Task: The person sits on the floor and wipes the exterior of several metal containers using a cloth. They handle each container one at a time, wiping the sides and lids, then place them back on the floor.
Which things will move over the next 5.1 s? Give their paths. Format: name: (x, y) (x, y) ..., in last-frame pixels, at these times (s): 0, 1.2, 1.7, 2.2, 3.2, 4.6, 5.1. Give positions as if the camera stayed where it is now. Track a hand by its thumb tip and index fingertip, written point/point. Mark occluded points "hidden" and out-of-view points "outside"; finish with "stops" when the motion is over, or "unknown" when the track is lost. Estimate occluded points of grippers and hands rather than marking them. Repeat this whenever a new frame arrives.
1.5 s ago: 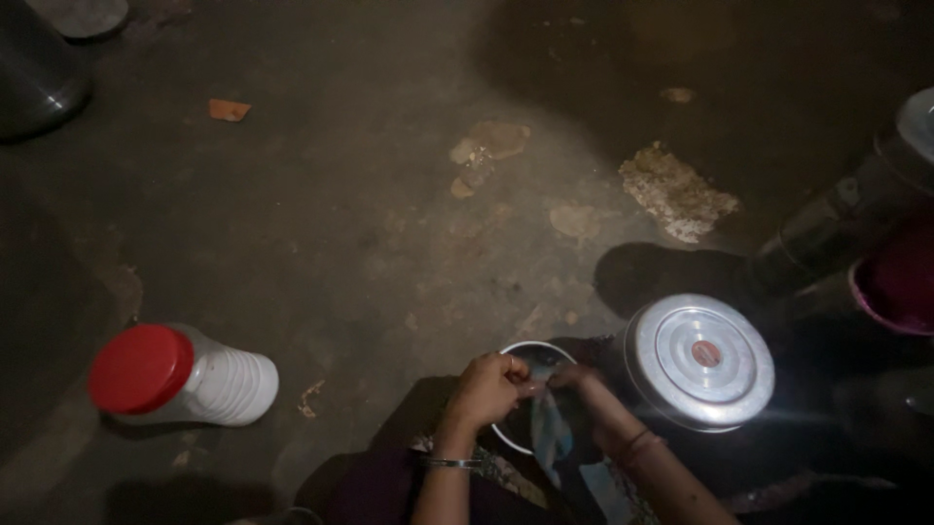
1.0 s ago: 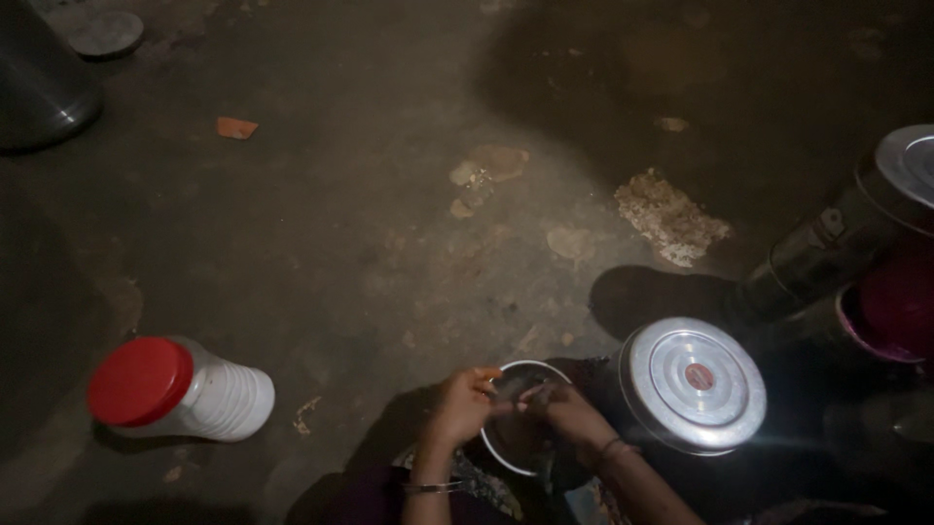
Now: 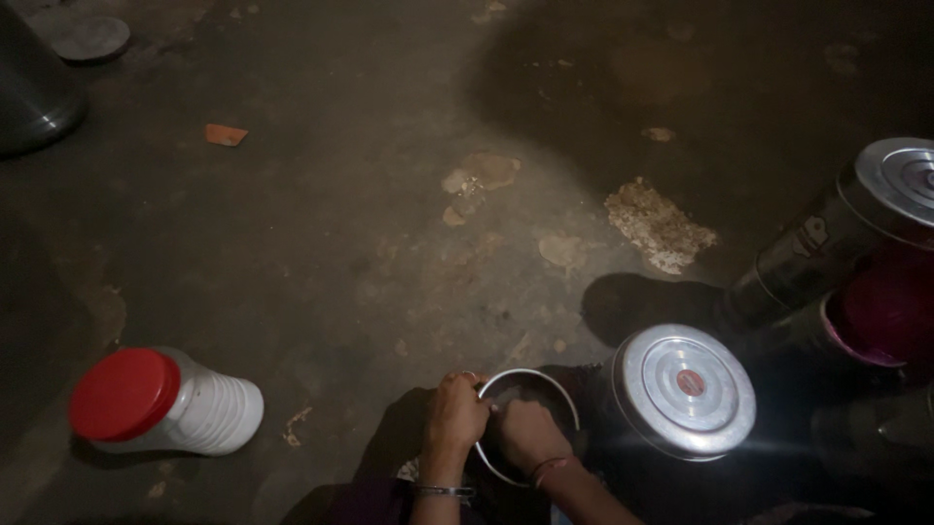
blue-grey cloth: (493, 407) (729, 430) (709, 379) (653, 354) (682, 349) (690, 409) (725, 401)
left hand: (490, 403)/(485, 385) (712, 410)/(702, 408) (664, 457)/(605, 322) (646, 440)/(591, 327) (659, 430)/(625, 329) (660, 440)/(649, 329) (682, 466)/(618, 352)
right hand: (504, 422)/(503, 422) (747, 443)/(743, 416) (700, 436)/(694, 391) (623, 421)/(629, 342) (633, 401)/(669, 326) (662, 368)/(716, 308) (701, 402)/(743, 352)

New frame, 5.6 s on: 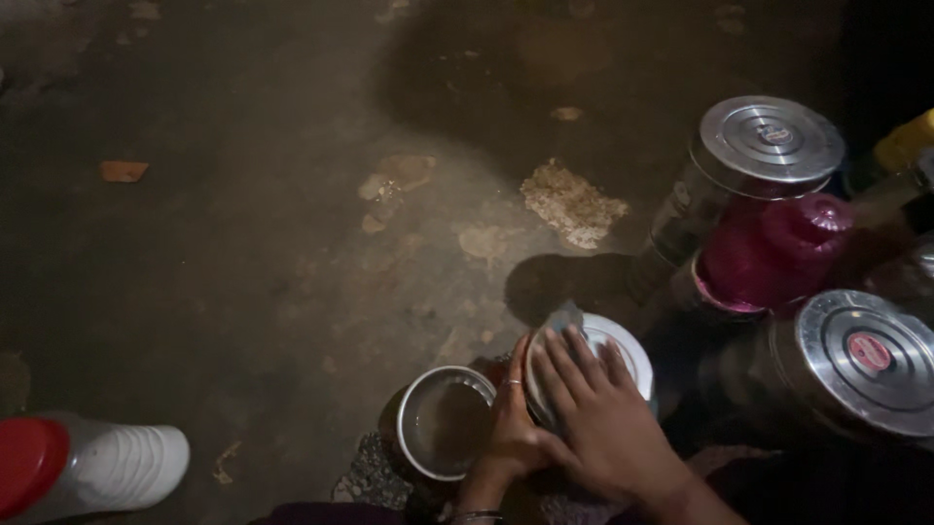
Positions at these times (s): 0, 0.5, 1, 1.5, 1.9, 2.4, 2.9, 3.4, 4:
blue-grey cloth: (566, 327) (661, 363) (641, 367) (614, 425) (638, 345) (644, 359) (614, 425) (603, 345) (591, 338)
small steel canister with lid: (585, 382) (584, 382) (585, 381) (586, 389) (584, 392) (585, 388) (587, 395) (561, 395) (553, 388)
left hand: (577, 438)/(521, 334) (588, 451)/(522, 334) (588, 443)/(559, 369) (602, 458)/(550, 335) (592, 455)/(551, 356) (598, 456)/(552, 359) (609, 459)/(558, 340) (595, 459)/(501, 372) (400, 382)/(374, 379)
right hand: (532, 432)/(547, 345) (538, 366)/(562, 308) (543, 455)/(553, 426) (567, 321)/(596, 308) (513, 361)/(534, 343) (519, 383)/(535, 362) (578, 325)/(620, 312) (590, 360)/(621, 327) (578, 352)/(601, 322)

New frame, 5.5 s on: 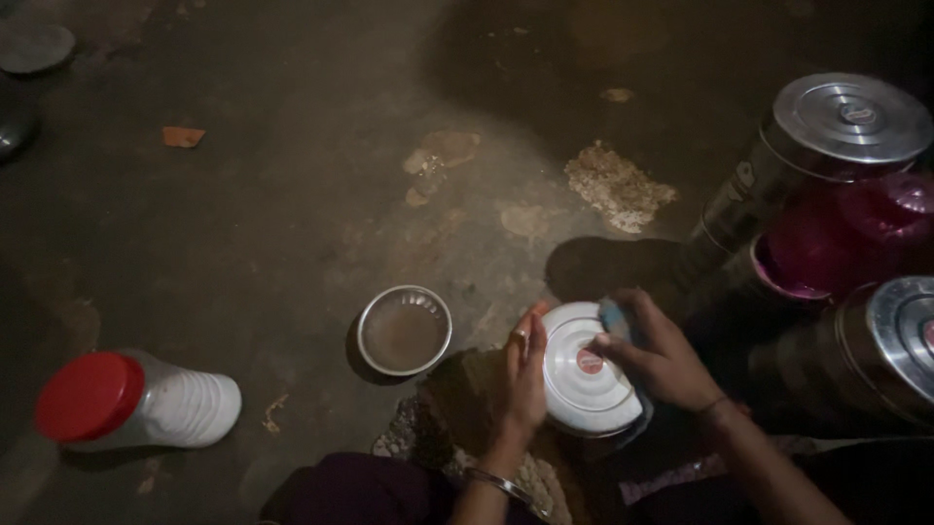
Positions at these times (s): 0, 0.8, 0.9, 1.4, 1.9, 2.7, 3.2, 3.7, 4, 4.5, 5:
blue-grey cloth: (613, 318) (597, 312) (602, 313) (625, 336) (597, 313) (589, 308) (614, 335) (597, 316) (621, 357) (601, 321) (578, 363)
small steel canister with lid: (590, 372) (583, 373) (581, 372) (572, 372) (571, 373) (562, 367) (562, 361) (562, 364) (567, 359) (565, 356) (577, 357)
left hand: (529, 318)/(532, 301) (530, 335)/(531, 318) (529, 334)/(531, 317) (504, 337)/(517, 331) (528, 311)/(532, 307) (496, 314)/(506, 311) (512, 310)/(498, 289) (506, 322)/(507, 299) (463, 335)/(486, 297) (490, 323)/(514, 300) (506, 325)/(526, 308)
right hand: (600, 338)/(609, 302) (584, 311)/(613, 294) (588, 320)/(614, 312) (609, 337)/(630, 323) (594, 315)/(590, 303) (585, 317)/(579, 293) (612, 344)/(621, 307) (581, 326)/(620, 287) (509, 370)/(532, 302) (544, 357)/(573, 289) (534, 443)/(541, 355)

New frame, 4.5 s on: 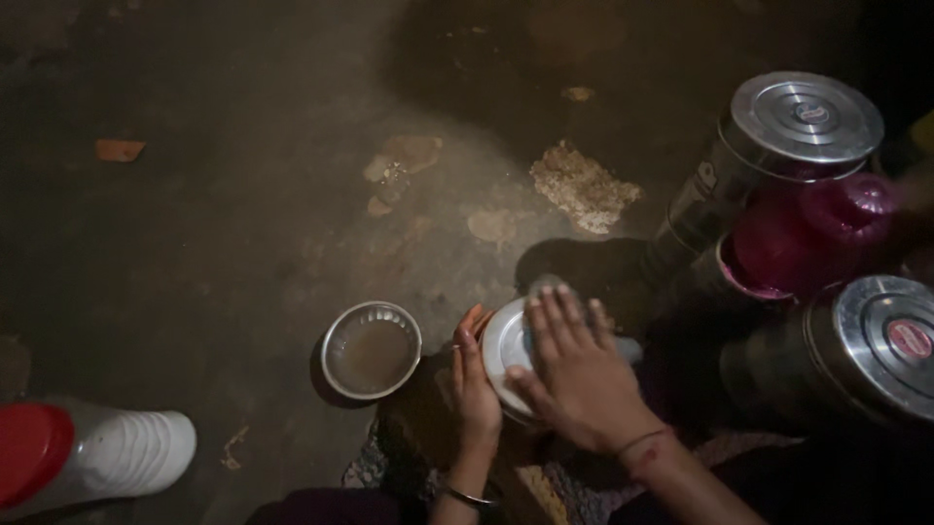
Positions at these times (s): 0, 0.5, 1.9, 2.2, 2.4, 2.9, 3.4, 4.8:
blue-grey cloth: (569, 328) (548, 372) (579, 348) (592, 373) (597, 345) (574, 331) (570, 366) (514, 343)
small steel canister with lid: (536, 365) (547, 365) (541, 369) (540, 363) (536, 367) (538, 375) (513, 372) (475, 369)
left hand: (459, 335)/(482, 310) (475, 336)/(496, 317) (478, 332)/(495, 315) (446, 349)/(484, 325) (474, 344)/(488, 323) (491, 338)/(482, 318) (471, 320)/(449, 322) (429, 334)/(413, 332)
right hand: (514, 368)/(540, 297) (508, 457)/(511, 366) (543, 427)/(576, 345) (474, 416)/(488, 330) (473, 350)/(491, 284) (566, 353)/(592, 314) (586, 413)/(574, 377) (520, 354)/(516, 320)

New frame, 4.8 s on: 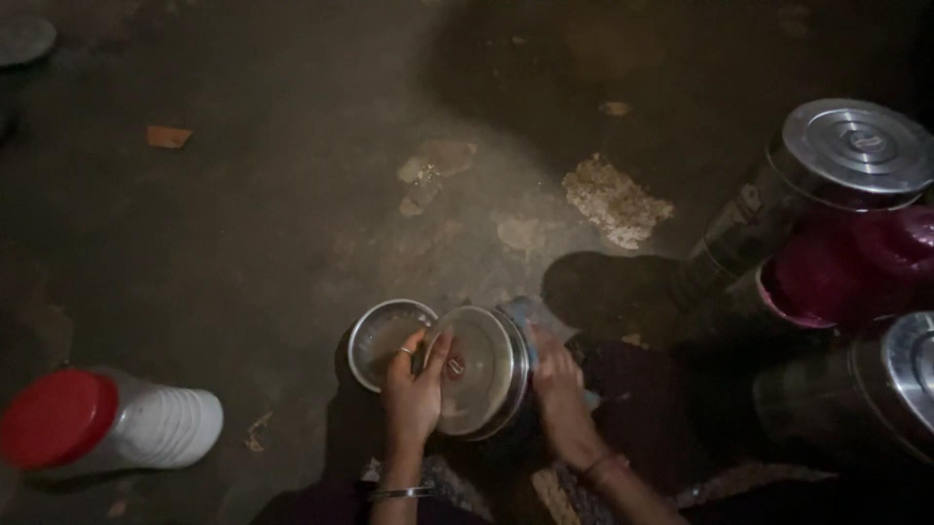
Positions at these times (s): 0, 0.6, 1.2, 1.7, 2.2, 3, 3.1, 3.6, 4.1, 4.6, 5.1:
blue-grey cloth: (533, 350) (545, 431) (557, 354) (579, 373) (586, 428) (588, 370) (577, 409) (555, 359) (592, 383) (626, 399) (558, 373)
small steel canister with lid: (493, 373) (513, 383) (528, 377) (529, 375) (535, 382) (526, 375) (529, 381) (525, 392) (529, 387) (532, 391) (534, 396)
left hand: (449, 335)/(432, 332) (537, 355)/(448, 322) (529, 355)/(451, 321) (516, 352)/(464, 317) (523, 352)/(467, 310) (505, 349)/(470, 311) (508, 357)/(472, 315) (510, 355)/(451, 332) (519, 362)/(468, 326) (527, 362)/(480, 323) (536, 386)/(499, 324)
right hand: (539, 361)/(536, 327) (561, 332)/(549, 344) (567, 361)/(571, 333) (536, 385)/(533, 342) (592, 328)/(584, 330) (541, 348)/(539, 320) (553, 328)/(551, 326) (552, 406)/(556, 362) (537, 355)/(530, 337) (548, 357)/(545, 340) (561, 389)/(563, 352)

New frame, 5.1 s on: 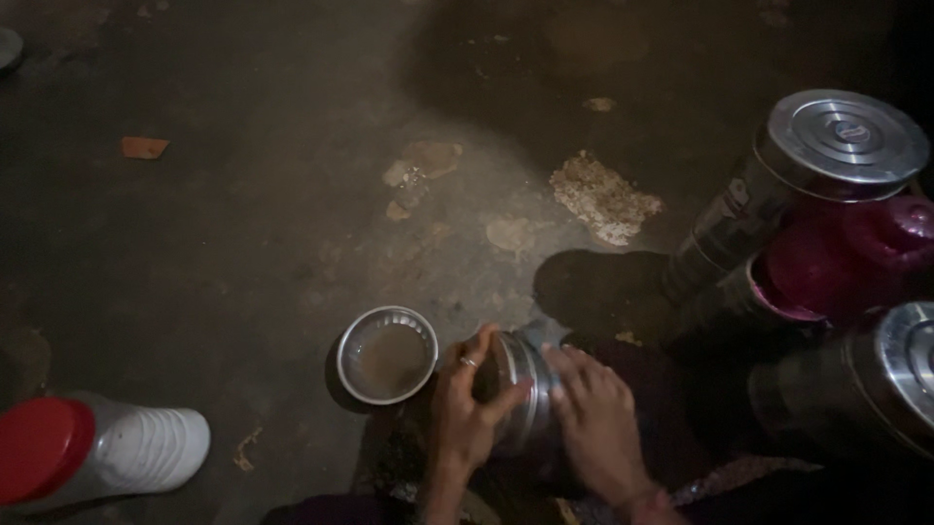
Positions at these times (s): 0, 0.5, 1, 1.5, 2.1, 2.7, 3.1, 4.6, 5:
blue-grey cloth: (552, 372) (587, 468) (560, 418) (569, 450) (547, 423) (548, 425) (553, 365) (571, 384) (570, 433)
small steel canister with lid: (528, 397) (547, 412) (536, 390) (533, 408) (539, 388) (529, 388) (539, 390) (541, 395) (542, 400)
left hand: (530, 387)/(492, 325) (570, 387)/(476, 339) (522, 375)/(463, 317) (534, 420)/(496, 334) (506, 338)/(481, 310) (517, 346)/(490, 314) (513, 339)/(496, 318) (542, 348)/(502, 316) (548, 371)/(511, 325)
right hand: (555, 388)/(557, 351) (594, 372)/(580, 368) (520, 477)/(527, 418) (548, 351)/(531, 348) (506, 476)/(507, 430) (532, 336)/(517, 314) (552, 402)/(546, 350) (567, 422)/(569, 377) (571, 366)/(549, 345)

